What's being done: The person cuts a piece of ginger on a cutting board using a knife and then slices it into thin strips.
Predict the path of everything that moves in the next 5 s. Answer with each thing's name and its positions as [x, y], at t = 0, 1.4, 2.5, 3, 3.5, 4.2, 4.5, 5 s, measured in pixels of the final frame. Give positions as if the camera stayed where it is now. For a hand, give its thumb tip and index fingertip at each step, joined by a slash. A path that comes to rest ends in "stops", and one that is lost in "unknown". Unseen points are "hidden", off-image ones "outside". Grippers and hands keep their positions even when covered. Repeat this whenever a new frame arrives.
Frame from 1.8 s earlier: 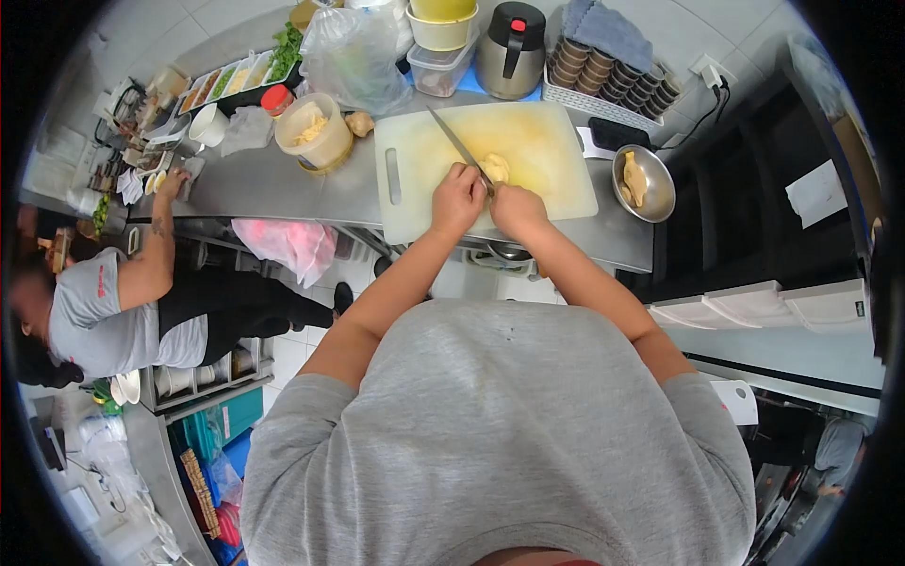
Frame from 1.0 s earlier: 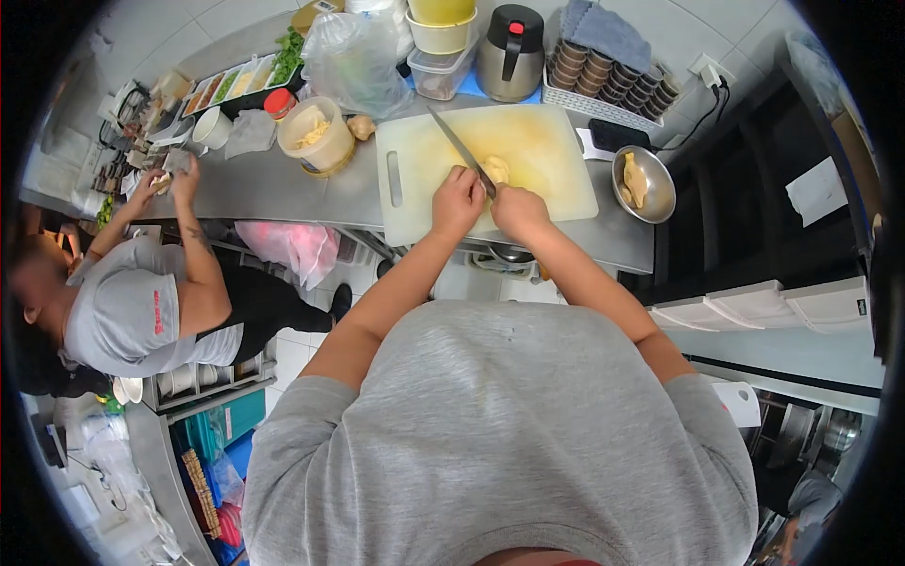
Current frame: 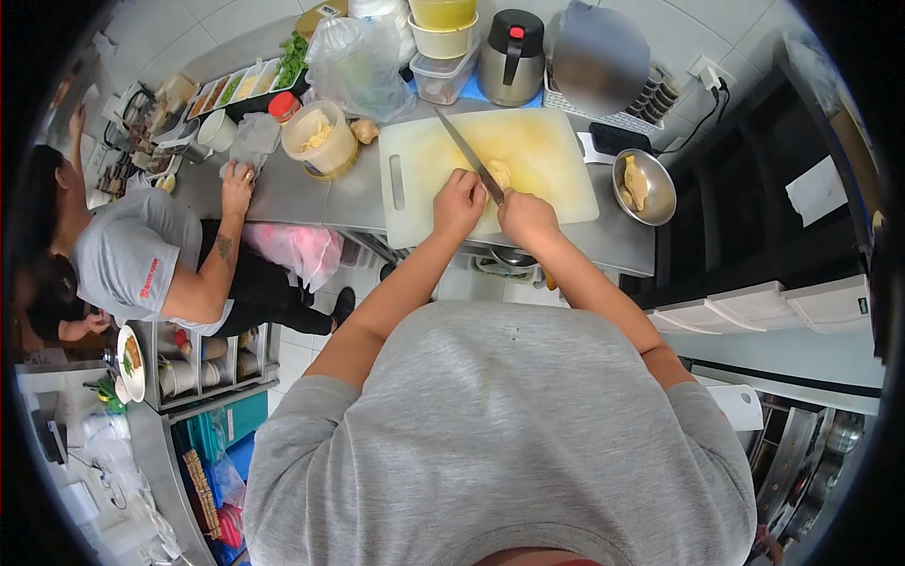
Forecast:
long knife with yellow handle: [488, 180] [487, 181] [485, 183] [503, 173] [489, 189] [483, 188] [491, 197] [557, 193]
left hand: [480, 186]/[478, 184] [478, 185]/[476, 184] [479, 184]/[476, 184] [489, 192]/[482, 181] [460, 194]/[447, 176] [472, 203]/[489, 190] [476, 199]/[482, 191] [485, 181]/[481, 174]
right hand: [504, 205]/[511, 206] [502, 209]/[511, 210] [503, 211]/[507, 212] [513, 199]/[520, 199] [501, 223]/[511, 209] [498, 224]/[511, 198] [508, 227]/[523, 207] [555, 214]/[563, 205]

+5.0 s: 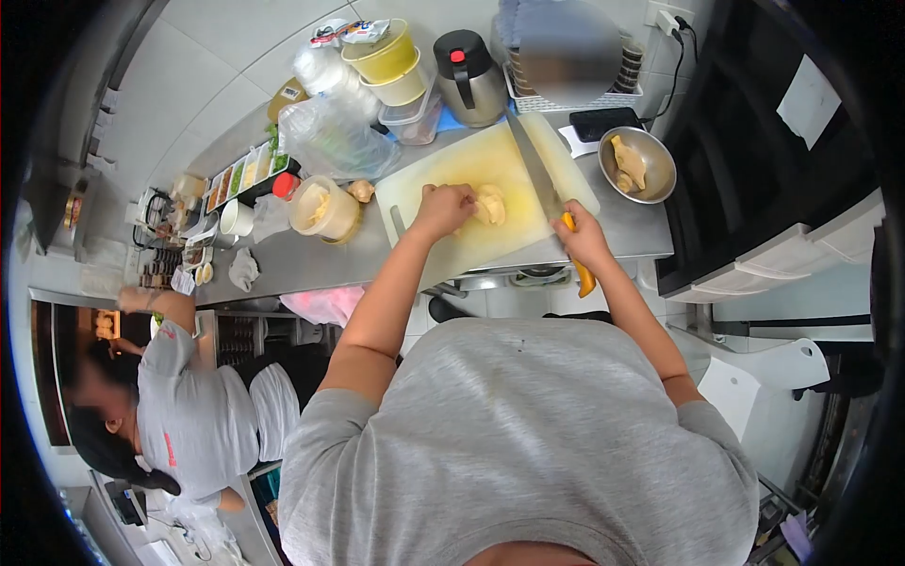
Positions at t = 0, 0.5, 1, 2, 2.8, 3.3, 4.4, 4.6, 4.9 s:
left hand: [475, 211]/[471, 204] [485, 211]/[486, 191] [480, 210]/[479, 196] [486, 205]/[487, 201] [472, 208]/[472, 205] [477, 217]/[468, 210] [486, 188]/[486, 186] [472, 196]/[471, 194] [466, 214]/[462, 204]

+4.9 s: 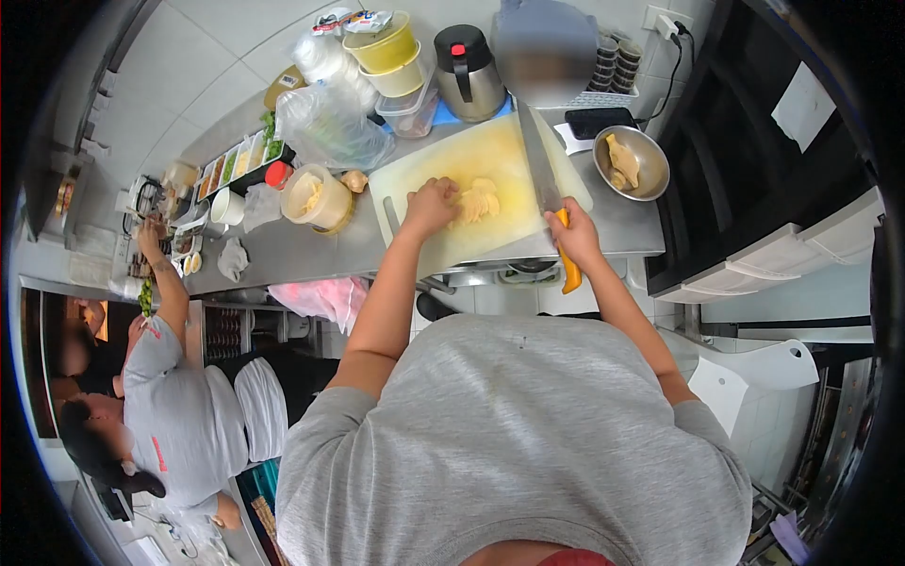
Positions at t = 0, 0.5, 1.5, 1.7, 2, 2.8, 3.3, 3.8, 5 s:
long knife with yellow handle: [547, 192] [548, 192] [548, 191] [549, 192] [547, 191] [548, 192] [547, 192] [549, 194] [505, 216]
left hand: [459, 206]/[456, 196] [489, 197]/[485, 194] [477, 205]/[472, 199] [470, 189]/[468, 187] [457, 205]/[449, 203] [478, 186]/[479, 180] [475, 177]/[477, 171] [452, 209]/[451, 200] [489, 232]/[470, 193]
right hand: [547, 215]/[555, 210] [546, 215]/[555, 211] [547, 215]/[554, 212] [547, 215]/[554, 211] [546, 215]/[554, 212] [546, 216]/[554, 209] [546, 216]/[555, 211] [546, 217]/[554, 211] [512, 240]/[523, 227]

